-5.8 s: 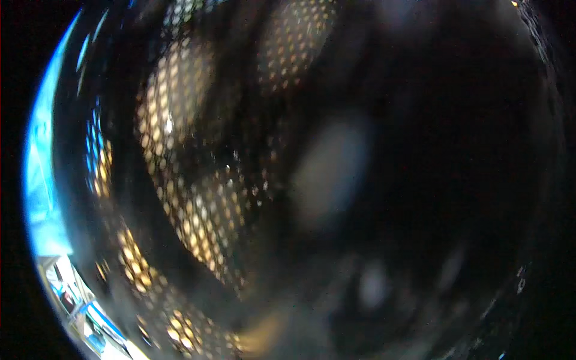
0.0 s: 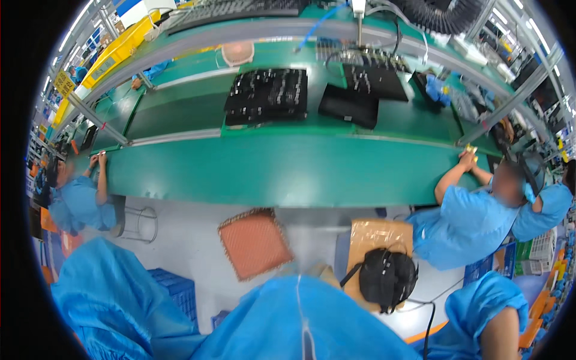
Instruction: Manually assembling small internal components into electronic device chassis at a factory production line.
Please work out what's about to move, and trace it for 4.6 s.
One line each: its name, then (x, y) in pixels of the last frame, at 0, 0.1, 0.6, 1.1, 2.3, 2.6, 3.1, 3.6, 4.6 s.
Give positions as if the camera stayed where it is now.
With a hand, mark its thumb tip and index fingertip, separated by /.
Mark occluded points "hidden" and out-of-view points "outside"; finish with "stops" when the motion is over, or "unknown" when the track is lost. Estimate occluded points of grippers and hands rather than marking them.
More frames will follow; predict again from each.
metal-framed eyeglasses: hidden hidden hidden hidden hidden hidden hidden (206, 149) (159, 204)
right hand: outside outside (428, 348)/(436, 336) (440, 262)/(441, 254) (324, 235)/(331, 226) (292, 130)/(297, 115) (267, 145)/(267, 141) (234, 155)/(235, 152) (170, 204)/(176, 201)

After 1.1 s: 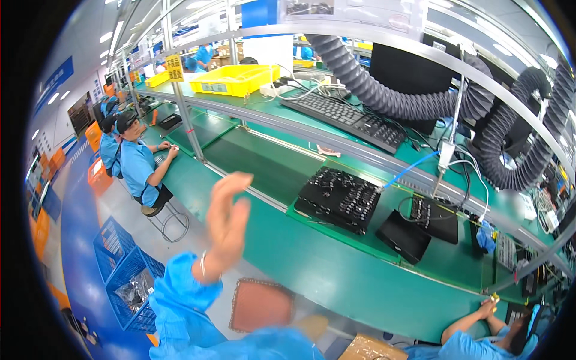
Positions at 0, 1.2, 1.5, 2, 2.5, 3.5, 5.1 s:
metal-framed eyeglasses: hidden hidden hidden hidden (272, 224) (212, 249) hidden
left hand: (238, 207)/(239, 187) (234, 182)/(238, 180) (310, 223)/(312, 223) (324, 240)/(324, 240) (278, 216)/(286, 230) (193, 244)/(194, 242) (234, 279)/(238, 275)
right hand: outside (330, 336)/(339, 332) (351, 253)/(361, 241) (325, 254)/(327, 249) (294, 247)/(296, 244) (226, 260)/(232, 261) (297, 243)/(299, 236)

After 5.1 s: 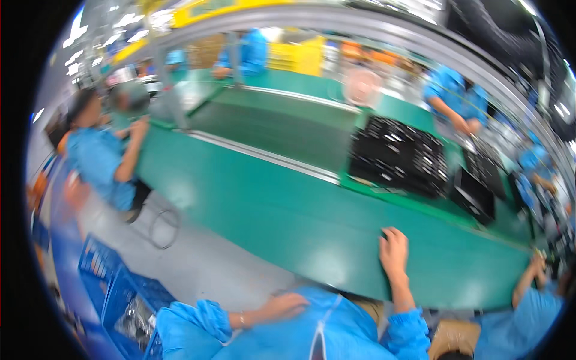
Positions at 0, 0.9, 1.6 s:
thin wooden stick with green tip: (359, 181) (359, 181) (382, 187)
left hand: (303, 310)/(309, 304) (322, 269)/(327, 265) (361, 203)/(363, 196)
right hand: (383, 241)/(387, 232) (385, 214)/(388, 202) (384, 210)/(387, 207)

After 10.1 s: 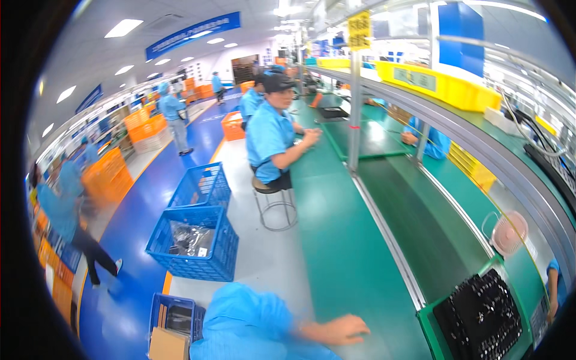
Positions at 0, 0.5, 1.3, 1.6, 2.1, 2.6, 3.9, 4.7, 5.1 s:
metal tweezers: hidden hidden (425, 353) hidden hidden hidden hidden (411, 312) (408, 310)
thin wooden stick with green tip: hidden hidden (436, 345) (435, 349) (433, 354) (435, 356) (420, 308) (405, 300) (405, 296)
left hand: (360, 340)/(365, 333) (363, 313)/(365, 304) (366, 317)/(373, 311) unknown
right hand: outside (458, 349)/(451, 348) (450, 342)/(441, 342) (446, 353)/(439, 353) (444, 353)/(437, 352) (447, 354)/(442, 352) (416, 315)/(421, 311) (409, 315)/(411, 312) (406, 315)/(408, 313)

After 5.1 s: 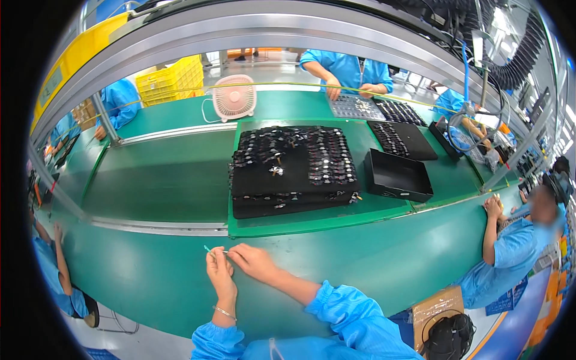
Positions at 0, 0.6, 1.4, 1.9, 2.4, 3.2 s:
metal tweezers: (228, 252) (363, 195) (334, 218) (336, 205) (336, 207) (298, 172)
thin wooden stick with green tip: (210, 251) (248, 253) (282, 243) (285, 244) (286, 243) (259, 174)
small black component with flex cable: (356, 196) (359, 196) (299, 242) (301, 243) (301, 242) (272, 175)
left hand: (217, 251)/(223, 250) (251, 253)/(260, 253) (294, 245)/(294, 244) (296, 244)/(296, 242) (297, 244)/(297, 242) (266, 177)/(262, 175)
right hand: (232, 257)/(233, 253) (356, 196)/(364, 191) (327, 224)/(331, 211) (341, 210)/(341, 191) (346, 208)/(340, 195) (296, 179)/(294, 173)

